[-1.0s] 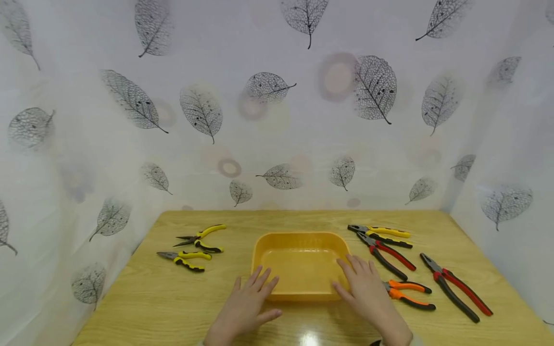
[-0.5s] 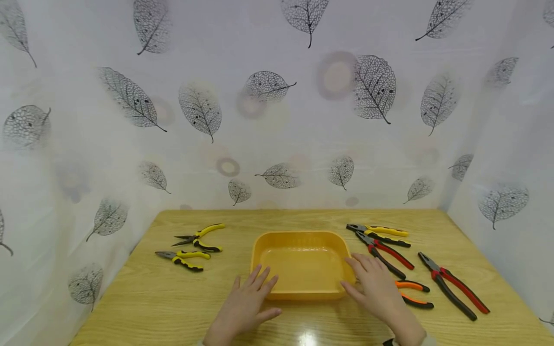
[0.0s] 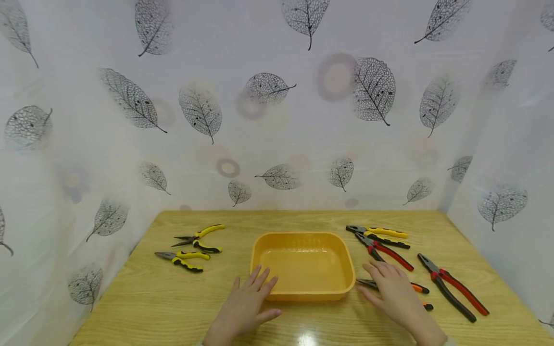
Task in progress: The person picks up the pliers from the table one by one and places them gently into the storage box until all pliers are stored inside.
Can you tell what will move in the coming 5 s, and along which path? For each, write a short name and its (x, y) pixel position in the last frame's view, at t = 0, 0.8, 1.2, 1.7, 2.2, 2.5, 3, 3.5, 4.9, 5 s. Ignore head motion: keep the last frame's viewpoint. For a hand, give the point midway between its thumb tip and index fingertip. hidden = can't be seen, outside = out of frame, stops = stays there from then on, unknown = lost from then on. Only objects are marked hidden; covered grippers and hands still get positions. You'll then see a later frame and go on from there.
orange-handled needle-nose pliers: (391, 287) (391, 287) (391, 287) (388, 288) (389, 289) (389, 289) (389, 288) (390, 288) (382, 268) (380, 266)
right hand: (360, 278) (371, 287) (373, 290) (377, 294) (381, 295) (384, 295) (386, 293) (387, 295) (380, 269) (377, 266)

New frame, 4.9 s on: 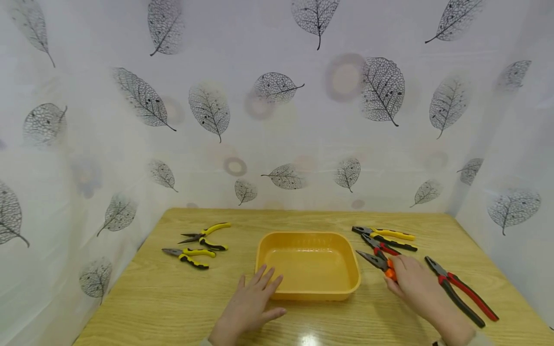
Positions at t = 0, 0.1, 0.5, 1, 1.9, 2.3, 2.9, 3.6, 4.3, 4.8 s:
orange-handled needle-nose pliers: (390, 268) (388, 266) (379, 263) (365, 260) (342, 256) (335, 260) (330, 261) (326, 263) (322, 266) (320, 268)
right hand: (386, 270) (384, 268) (378, 263) (364, 260) (340, 258) (331, 259) (327, 263) (324, 264) (319, 268) (319, 272)

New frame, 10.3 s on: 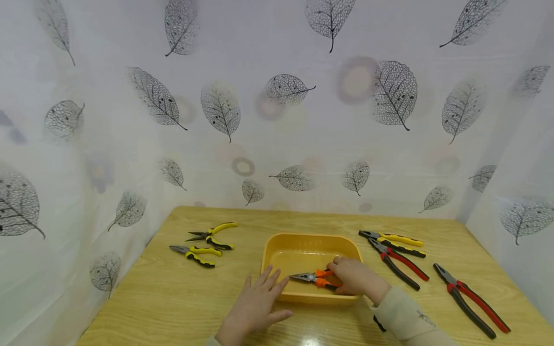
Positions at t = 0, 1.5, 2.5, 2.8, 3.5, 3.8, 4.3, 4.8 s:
right hand: (330, 284) (327, 284) (326, 271) (335, 267) (352, 263) (357, 262) (362, 252) (368, 247)

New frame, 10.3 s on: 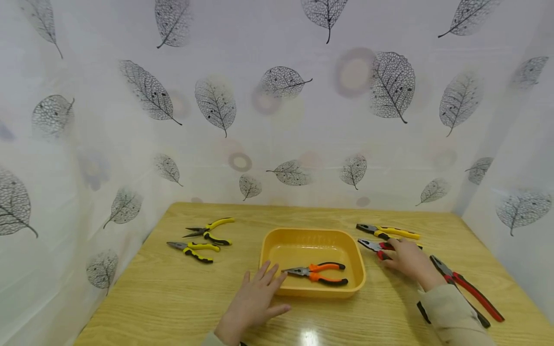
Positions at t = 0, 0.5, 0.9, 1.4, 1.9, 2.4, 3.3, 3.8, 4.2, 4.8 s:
red-and-black combination pliers: (383, 251) (382, 243) (379, 241) (369, 241) (358, 244) (343, 244) (323, 245) (316, 248) stops
right hand: (384, 254) (384, 246) (381, 245) (370, 243) (360, 246) (343, 245) (321, 246) (316, 250) (314, 252) (316, 255)

